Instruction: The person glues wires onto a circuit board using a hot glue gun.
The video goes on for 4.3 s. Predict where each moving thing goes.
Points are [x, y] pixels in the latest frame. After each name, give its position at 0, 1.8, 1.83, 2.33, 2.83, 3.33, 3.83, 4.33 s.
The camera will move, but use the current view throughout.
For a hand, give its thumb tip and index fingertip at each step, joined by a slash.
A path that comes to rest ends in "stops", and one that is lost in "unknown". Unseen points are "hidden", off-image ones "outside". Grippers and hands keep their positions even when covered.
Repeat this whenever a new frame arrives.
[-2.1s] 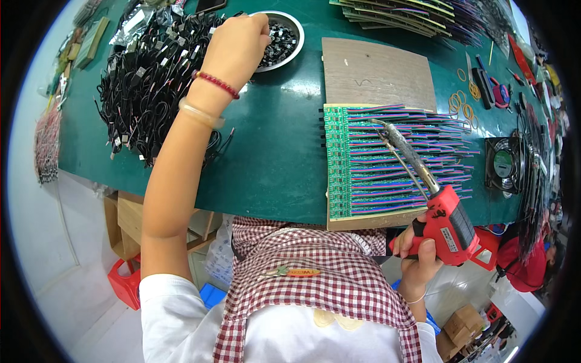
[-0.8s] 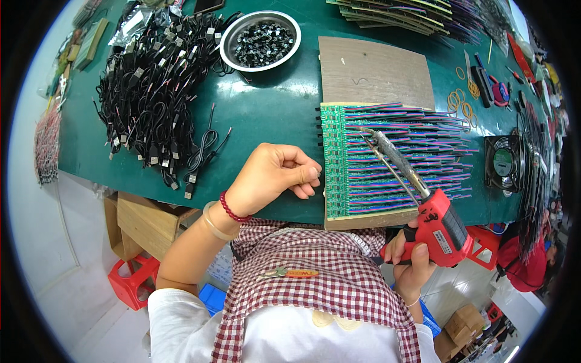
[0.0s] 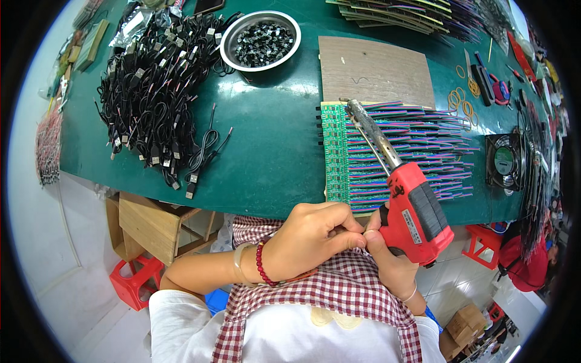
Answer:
red soldering gun: [411, 204] [411, 232] [411, 231] [412, 228] [426, 230] [435, 229] [439, 225] [440, 222]
left hand: [361, 241]/[354, 232] [321, 157]/[315, 158] [321, 157]/[315, 157] [322, 154]/[316, 155] [317, 141]/[310, 142] [266, 44]/[260, 42] [264, 44]/[261, 40] [281, 126]/[280, 121]
right hand: [365, 236]/[381, 203] [389, 255]/[390, 234] [390, 254]/[390, 232] [388, 249]/[392, 226] [403, 249]/[403, 225] [413, 248]/[411, 222] [418, 246]/[416, 219] [419, 244]/[417, 214]

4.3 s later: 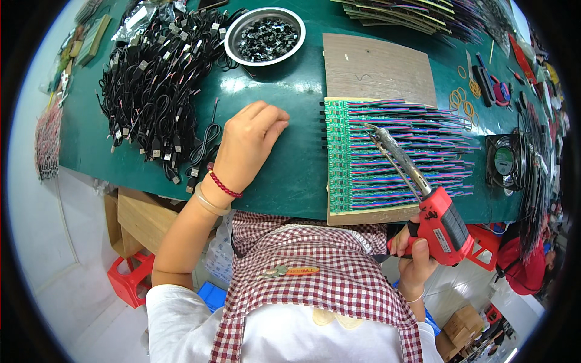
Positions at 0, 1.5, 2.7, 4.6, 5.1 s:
red soldering gun: [440, 221] [437, 228] [413, 231] [411, 233] [408, 234]
left hand: [281, 123]/[281, 117] [285, 130]/[277, 131] [323, 153]/[321, 160] stops
right hand: [419, 242]/[417, 212] [420, 247]/[414, 223] [392, 253]/[392, 230] [385, 254]/[390, 231] [382, 253]/[387, 237]

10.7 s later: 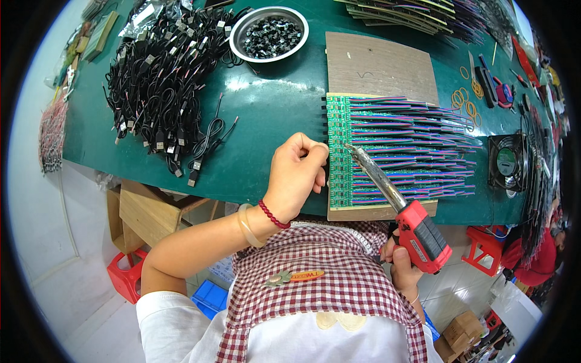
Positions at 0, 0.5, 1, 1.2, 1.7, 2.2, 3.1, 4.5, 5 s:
red soldering gun: [419, 231] [434, 229] [447, 230] [449, 229] [427, 211] [412, 207] [407, 239] [441, 237] [415, 203]
left hand: [325, 146]/[321, 155] [287, 44]/[273, 43] [275, 38]/[268, 38] [263, 22]/[261, 21] [366, 226]/[361, 230] [333, 203]/[330, 201] [325, 163]/[318, 163] [271, 28]/[264, 26] [337, 210]/[337, 209]
right hand: [393, 250]/[396, 229] [410, 248]/[410, 227] [424, 247]/[422, 224] [426, 247]/[423, 223] [370, 234]/[396, 198] [362, 231]/[369, 224] [381, 258]/[381, 255] [418, 256]/[415, 227] [360, 234]/[383, 195]

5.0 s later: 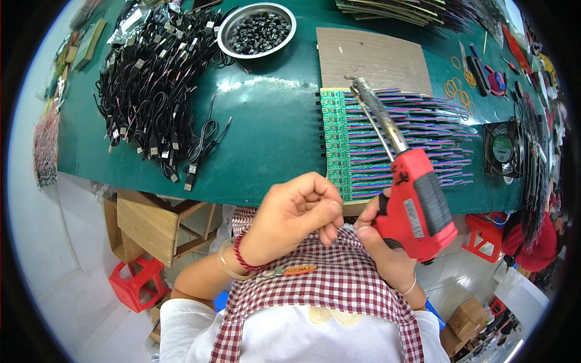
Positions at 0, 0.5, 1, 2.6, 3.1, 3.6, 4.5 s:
red soldering gun: [416, 195] [403, 198] [423, 208] [416, 242] [429, 237] [441, 233] [433, 194]
left hand: [337, 206]/[337, 205] [352, 217]/[351, 214] [326, 185]/[322, 185] [324, 171]/[316, 173] [320, 162]/[313, 159] [267, 38]/[257, 36] [270, 131]/[271, 123]
right hand: [361, 229]/[383, 189] [354, 224]/[371, 203] [378, 229]/[388, 204] [388, 261]/[387, 253] [409, 258]/[408, 231] [423, 254]/[417, 226] [397, 221]/[402, 191]

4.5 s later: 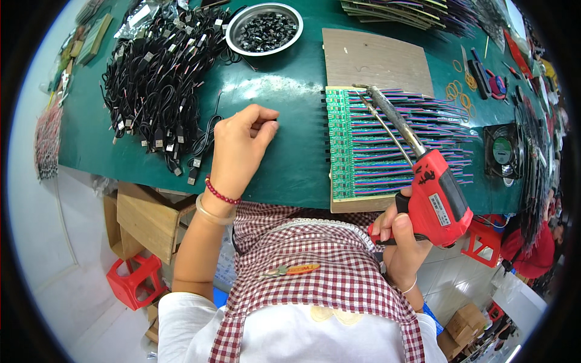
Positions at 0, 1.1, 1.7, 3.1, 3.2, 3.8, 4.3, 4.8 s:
red soldering gun: [435, 191] [394, 193] [414, 241] [419, 241] [422, 241] [517, 268] [511, 221] [520, 250]
left hand: [275, 127]/[276, 120] [331, 204]/[329, 203] [328, 172]/[319, 173] [325, 172]/[317, 172] [325, 171]/[317, 171] [317, 138]/[309, 150] [302, 130]/[297, 144] [268, 23]/[267, 24]
right hand: [399, 217]/[404, 189] [359, 220]/[365, 208] [394, 259]/[391, 250] [394, 263]/[392, 246] [403, 263]/[400, 235] [509, 266]/[513, 245] [505, 213]/[502, 213] [513, 246]/[513, 232]

